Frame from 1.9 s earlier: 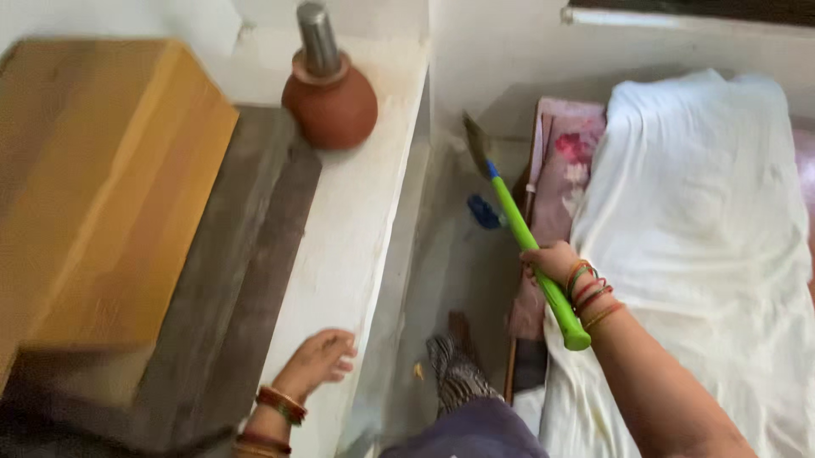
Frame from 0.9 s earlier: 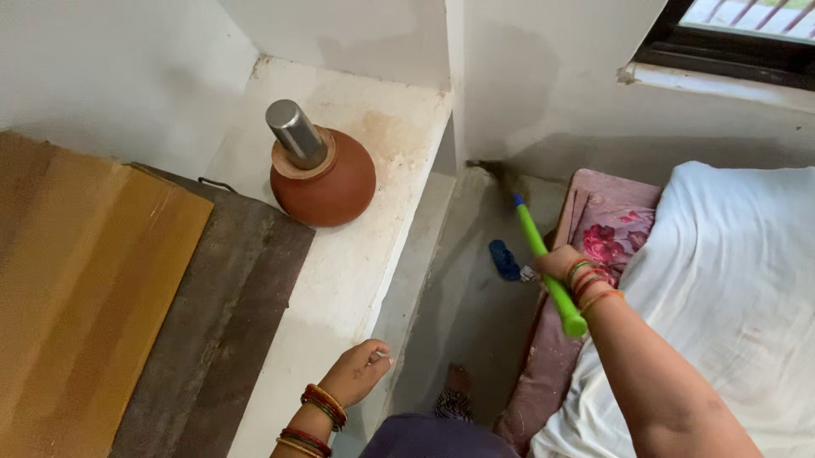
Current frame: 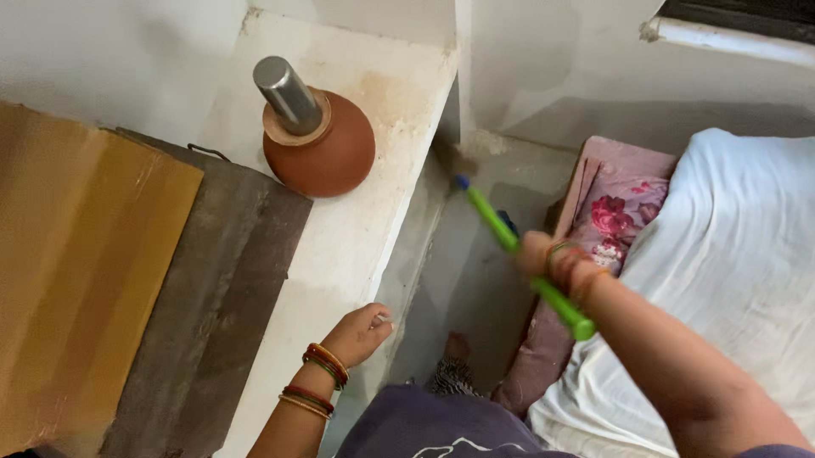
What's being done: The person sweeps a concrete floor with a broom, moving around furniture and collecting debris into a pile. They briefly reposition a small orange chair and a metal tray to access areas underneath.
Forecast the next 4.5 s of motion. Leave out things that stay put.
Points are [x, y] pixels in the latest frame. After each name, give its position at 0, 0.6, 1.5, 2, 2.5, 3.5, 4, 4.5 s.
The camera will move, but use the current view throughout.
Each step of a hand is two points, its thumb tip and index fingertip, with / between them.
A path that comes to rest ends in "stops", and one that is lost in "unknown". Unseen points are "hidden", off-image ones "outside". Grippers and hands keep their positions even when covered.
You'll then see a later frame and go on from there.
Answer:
green-handled grass broom: [494, 221] [487, 261] [519, 263] [542, 243] [569, 196] [610, 46] [663, 48] [711, 69]
left hand: [389, 327]/[386, 317] [371, 342]/[367, 332] [383, 331]/[378, 321] [395, 305]/[390, 293] [459, 252]/[458, 248] outside/[534, 17] [666, 4]/[657, 20] [680, 36]/[675, 48]
right hand: [523, 269]/[532, 272] [535, 300]/[544, 299] [557, 320]/[564, 316] [569, 264]/[563, 275] [578, 215]/[581, 229] [559, 75]/[551, 82] [611, 77]/[602, 83] [638, 91]/[633, 97]

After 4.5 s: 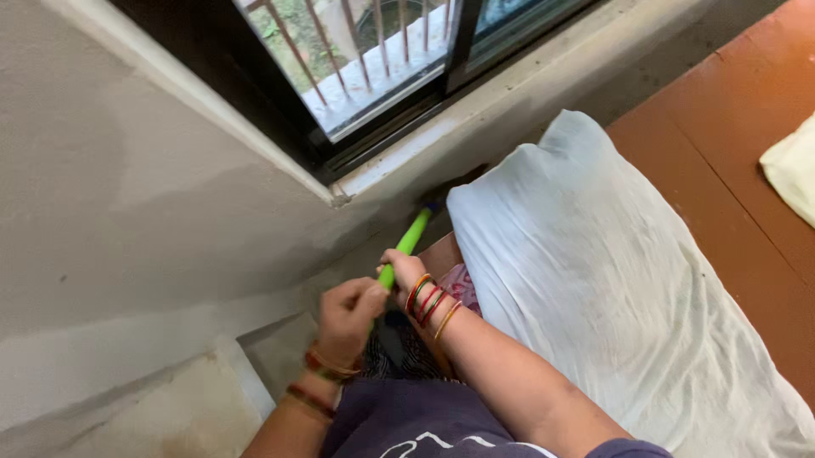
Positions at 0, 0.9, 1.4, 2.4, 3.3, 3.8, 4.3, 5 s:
green-handled grass broom: [414, 233] [424, 182] [440, 169] [323, 384] [291, 454] [350, 360] [359, 360] [358, 368]
left hand: [374, 290]/[381, 298] [340, 164]/[338, 184] [396, 162]/[390, 183] [205, 403]/[209, 438] outside [318, 442]/[329, 429] outside outside
right hand: [386, 255]/[386, 259] [406, 194]/[401, 201] [421, 185]/[413, 192] [411, 356]/[413, 363] [405, 404]/[410, 398] [411, 366]/[412, 357] [405, 337]/[407, 320] [418, 357]/[421, 353]

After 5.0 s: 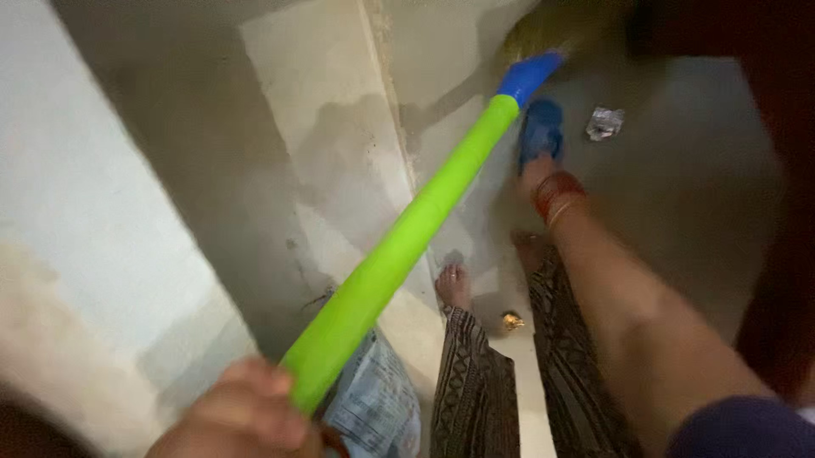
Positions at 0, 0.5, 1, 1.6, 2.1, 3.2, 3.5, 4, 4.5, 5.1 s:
green-handled grass broom: [456, 178] [457, 297] hidden outside outside outside outside outside outside outside
blue flip-flop: [540, 135] [535, 318] outside outside outside outside outside outside outside outside
left hand: [211, 436]/[251, 419] outside/[303, 442] outside outside outside outside outside outside outside outside
right hand: [521, 177]/[525, 170] [504, 315]/[500, 308] outside outside outside outside outside outside outside outside

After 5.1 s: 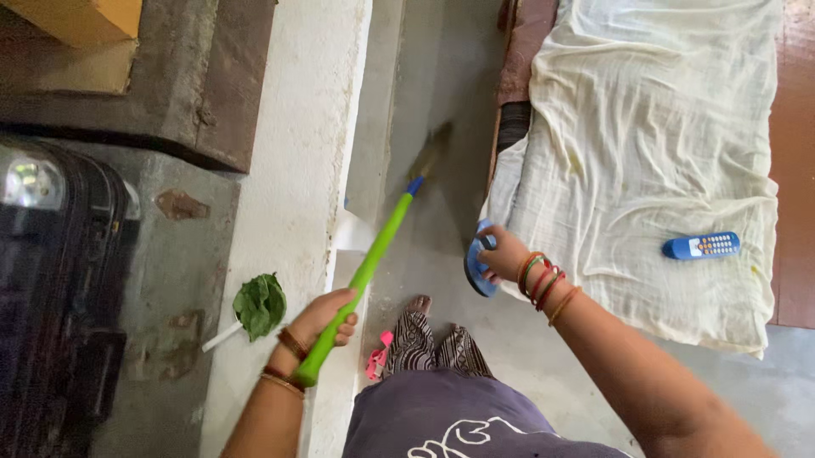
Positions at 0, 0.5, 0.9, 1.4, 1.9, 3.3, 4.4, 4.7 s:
green-handled grass broom: [392, 225] [393, 222] [403, 205] [424, 253] [413, 391] [556, 418] outside outside
blue flip-flop: [481, 258] [429, 164] [364, 135] stops
left hand: [354, 290]/[357, 297] [357, 295]/[363, 304] [364, 275]/[371, 283] [360, 304]/[366, 321] [347, 446]/outside outside outside outside
right hand: [483, 257]/[482, 238] [411, 152]/[414, 150] [406, 256]/[409, 262] [424, 291]/[423, 289] [479, 418]/[476, 410] [537, 451]/[539, 452] outside outside

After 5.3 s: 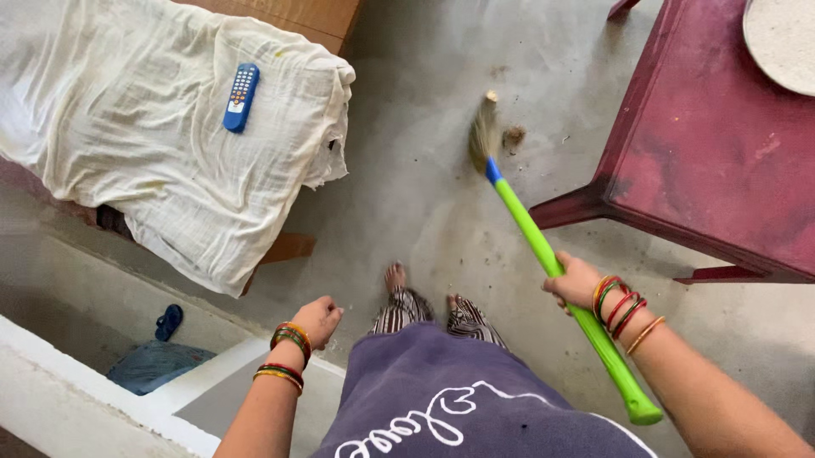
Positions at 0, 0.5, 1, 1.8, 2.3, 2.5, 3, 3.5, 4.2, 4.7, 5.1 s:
green-handled grass broom: [522, 219] [351, 248] [446, 123] [364, 183] [393, 157] [423, 130] [378, 130] [330, 119] outside [458, 24] [367, 106]
crumpled white paper ball: hidden hidden hidden hidden [343, 75] [382, 6] hidden hidden outside outside [599, 25]
left hand: [340, 311]/[333, 316] [287, 238]/[283, 241] [301, 160]/[301, 156] [339, 122]/[342, 119] [341, 151]/[335, 153] [377, 82]/[385, 81] [373, 9]/[367, 4] [372, 7]/[372, 3] [373, 7]/[368, 1] [371, 8]/[365, 5] [405, 45]/[402, 47]
right hand: [544, 288]/[548, 273] [377, 270]/[380, 272] [448, 186]/[466, 169] [393, 202]/[388, 197] [422, 182]/[423, 186] [451, 177]/[458, 175] [421, 176]/[421, 178] [349, 137]/[349, 139] [391, 48]/[399, 59] [426, 91]/[439, 99] [375, 150]/[385, 153]

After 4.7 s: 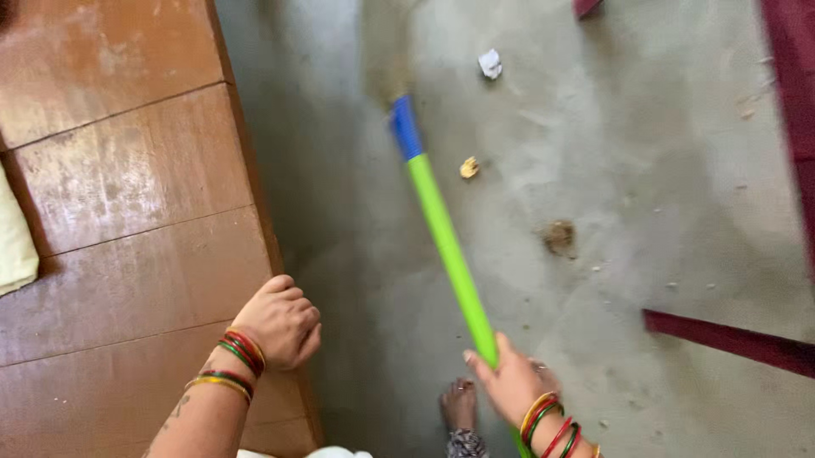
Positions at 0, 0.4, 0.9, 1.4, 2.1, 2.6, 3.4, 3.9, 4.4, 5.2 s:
green-handled grass broom: [436, 214] [394, 416] [543, 296] outside outside outside outside outside outside outside
crumpled white paper ball: [490, 64] [580, 46] [580, 46] [580, 46] [580, 46] [580, 46] [580, 46] [580, 46] [580, 46] hidden
left hand: [316, 331]/[302, 332] [400, 332]/[393, 326] outside outside outside outside outside outside outside outside
right hand: [471, 358]/[492, 348] outside [561, 398]/[575, 397] outside outside outside outside outside outside outside

